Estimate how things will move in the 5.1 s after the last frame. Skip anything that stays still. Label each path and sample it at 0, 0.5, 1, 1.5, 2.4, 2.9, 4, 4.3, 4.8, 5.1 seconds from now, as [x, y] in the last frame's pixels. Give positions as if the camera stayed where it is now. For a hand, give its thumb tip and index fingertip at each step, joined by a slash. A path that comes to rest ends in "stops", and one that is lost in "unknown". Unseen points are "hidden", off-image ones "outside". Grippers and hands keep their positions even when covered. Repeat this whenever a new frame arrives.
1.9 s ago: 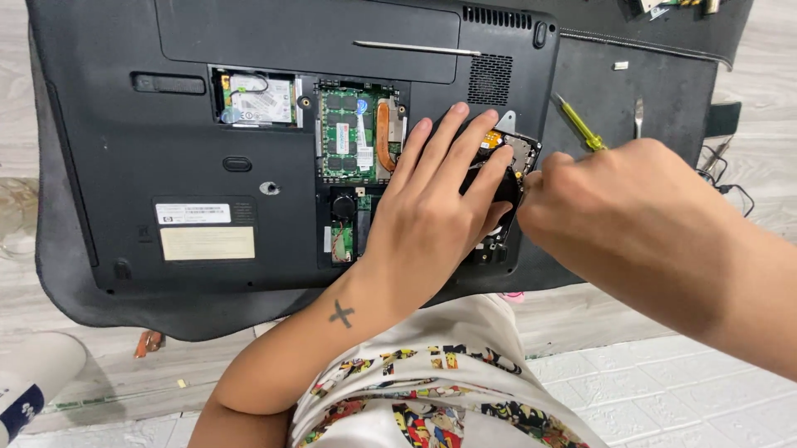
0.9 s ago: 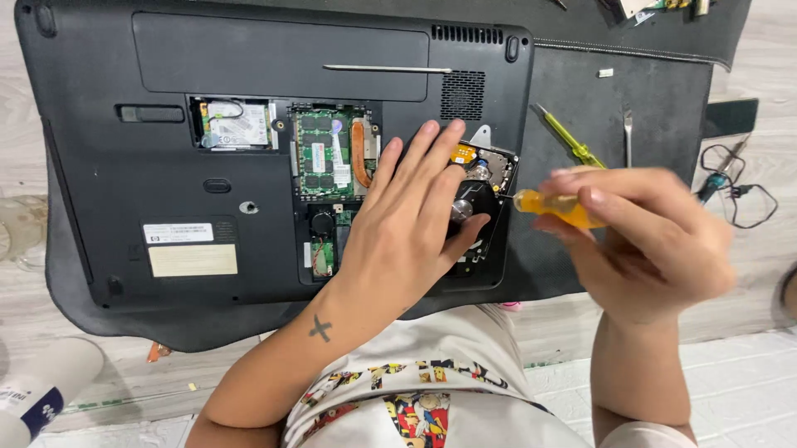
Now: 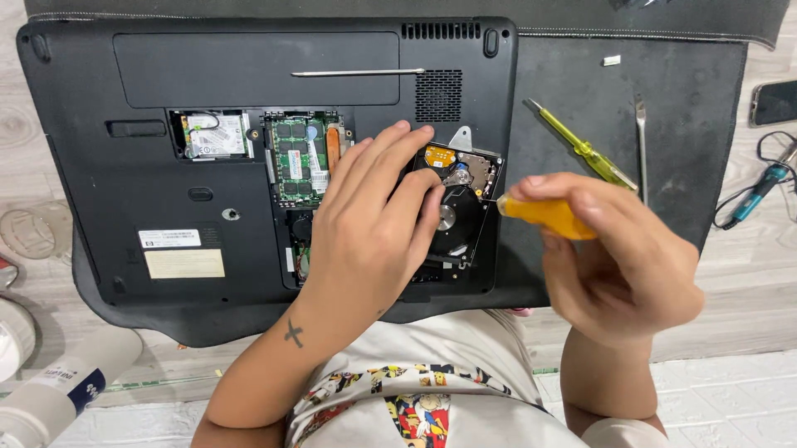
yellow-orange handled screwdriver: [543, 214] [534, 217] [548, 161] [515, 142] [498, 144] [499, 157] [503, 156] [503, 158] [482, 165] [489, 160]
opened hard disk drive: [453, 204] [451, 203] [448, 204] [442, 205] [447, 206] [450, 206] [446, 207] [447, 210] [437, 222] [440, 210]
left hand: [436, 192]/[431, 181] [435, 190]/[429, 186] [434, 191]/[426, 181] [429, 197]/[424, 184] [435, 200]/[426, 189] [436, 197]/[426, 193] [434, 195]/[430, 158] [435, 195]/[430, 156] [455, 187]/[461, 144] [450, 171]/[472, 123]
right hand: [543, 225]/[575, 193] [526, 236]/[549, 199] [526, 160]/[608, 113] [488, 148]/[549, 97] [472, 153]/[498, 120] [466, 154]/[491, 139] [464, 158]/[475, 137] [489, 190]/[468, 189] [434, 187]/[468, 126] [445, 159]/[462, 127]

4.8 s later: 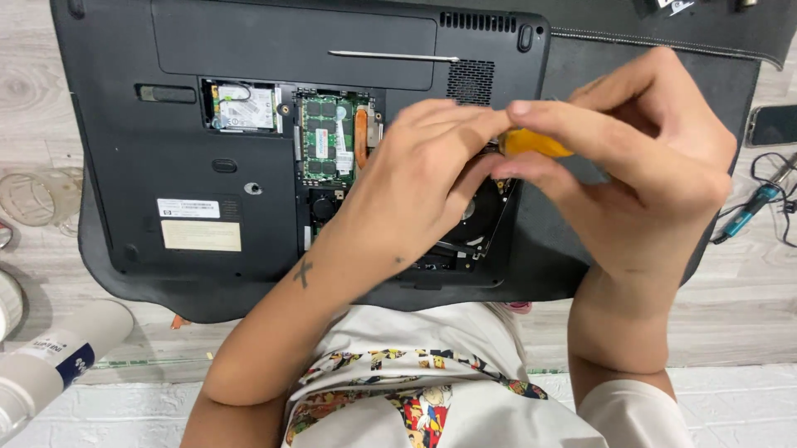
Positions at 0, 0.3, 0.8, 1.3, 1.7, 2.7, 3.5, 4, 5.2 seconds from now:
yellow-orange handled screwdriver: [533, 143] [540, 139] [523, 135] [555, 139] [547, 151] [547, 126] [571, 103] [574, 95] [587, 113]
opened hard disk drive: [477, 199] [480, 189] [475, 189] [475, 196] [471, 194] [476, 194] [486, 185] stops
left hand: [498, 166]/[513, 121] [492, 151]/[524, 102] [487, 132]/[510, 115] [464, 187]/[454, 172] [461, 190]/[451, 187] [462, 174]/[456, 169] [494, 203]/[501, 155] [493, 197]/[514, 144] [486, 191]/[496, 135]
right hand: [480, 163]/[525, 102] [492, 137]/[518, 103] [532, 133]/[494, 102] [525, 148]/[566, 89] [496, 156]/[556, 106] [559, 135]/[567, 89] [618, 84]/[724, 66] [629, 76]/[720, 66] [566, 99]/[639, 67]

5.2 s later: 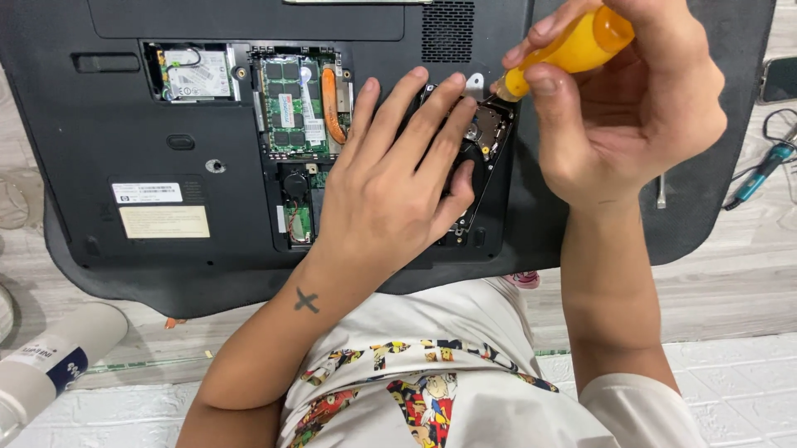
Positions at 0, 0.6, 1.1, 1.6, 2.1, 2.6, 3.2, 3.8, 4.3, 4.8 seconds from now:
yellow-orange handled screwdriver: [560, 55] [567, 57] [555, 57] [542, 74] [537, 65] [516, 85] [532, 81] [534, 86] [514, 85] [520, 95]
right hand: [537, 45]/outside [543, 51]/outside [530, 49]/outside [477, 83]/[573, 24] [467, 75]/[555, 14] [446, 93]/[513, 47] [460, 92]/[535, 34] [483, 78]/[535, 68] [474, 77]/[507, 49] [513, 96]/[549, 11]

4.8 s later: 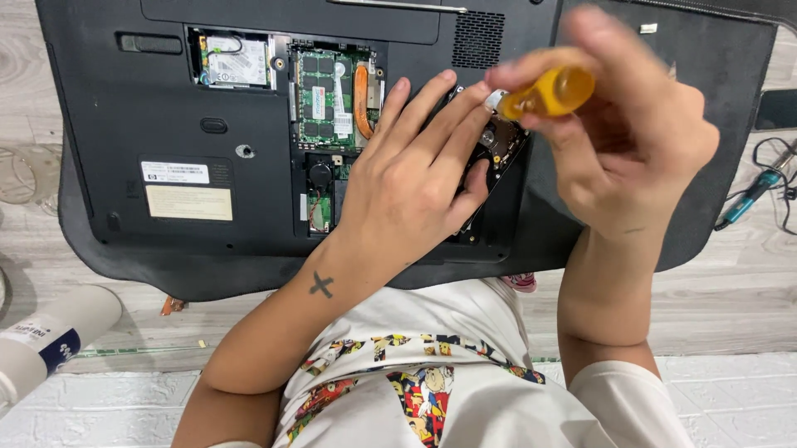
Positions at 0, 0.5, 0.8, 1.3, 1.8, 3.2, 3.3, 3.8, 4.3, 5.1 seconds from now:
yellow-orange handled screwdriver: [548, 95] [561, 95] [610, 107] [566, 139] [540, 179] [537, 189] [534, 187] [541, 186] [555, 178] [563, 89]
left hand: [476, 159]/[484, 101] [477, 162]/[457, 124] [478, 160]/[455, 144] [477, 161]/[458, 143] [480, 160]/[470, 98] [472, 156]/[472, 95] [473, 157]/[472, 95] [473, 160]/[472, 95] [475, 157]/[474, 98] [467, 145]/[470, 99]
right hand: [538, 97]/[586, 18] [517, 94]/[575, 55] [584, 103]/[675, 59] [525, 138]/[585, 97] [516, 171]/[548, 173] [549, 203]/[546, 168] [543, 199]/[538, 173] [525, 187]/[552, 178] [541, 177]/[572, 164] [556, 80]/[597, 42]

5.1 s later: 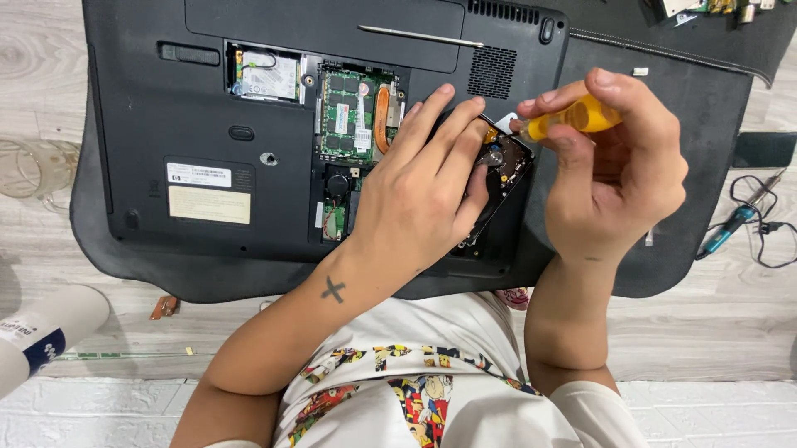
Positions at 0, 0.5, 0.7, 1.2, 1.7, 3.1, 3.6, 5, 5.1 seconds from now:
yellow-orange handled screwdriver: [567, 119] [554, 142] [554, 133] [560, 134] [559, 143] [572, 129] [564, 136] [587, 205] [589, 202]
left hand: [476, 164]/[482, 123] [477, 161]/[481, 119] [477, 163]/[482, 121] [478, 166]/[486, 121] [481, 164]/[485, 121] [479, 160]/[484, 121] [479, 162]/[484, 116] [491, 173]/[489, 149] [492, 173]/[489, 150]
right hand: [559, 111]/[599, 83] [527, 138]/[558, 128] [524, 126]/[571, 109] [513, 134]/[572, 110] [552, 161]/[569, 80] [569, 132]/[591, 81] [535, 128]/[569, 101] [580, 211]/[601, 230] [580, 209]/[601, 229]

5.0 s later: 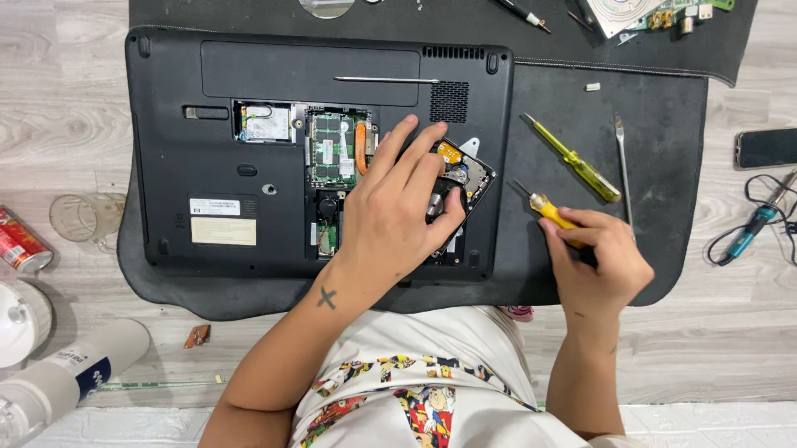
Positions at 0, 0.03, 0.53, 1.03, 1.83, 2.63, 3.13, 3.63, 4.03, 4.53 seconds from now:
opened hard disk drive: [451, 187] [452, 187] [438, 199] [433, 182] [440, 157] [441, 163] stops
left hand: [448, 190]/[439, 169] [448, 189]/[439, 170] [414, 254]/[466, 145] [458, 232]/[409, 116] [487, 197]/[421, 88] [410, 205]/[397, 134] [415, 201]/[392, 137] [333, 21]/[307, 3] [331, 16]/[301, 4] [320, 10]/[315, 4]
right hand: [548, 219]/[566, 234] [547, 217]/[565, 233] [475, 432]/[473, 428] [511, 424]/[507, 413] [494, 220]/[489, 187] [495, 195]/[493, 174] [501, 188]/[501, 173] [552, 194]/[555, 175] [563, 196]/[566, 174] [569, 196]/[570, 173]

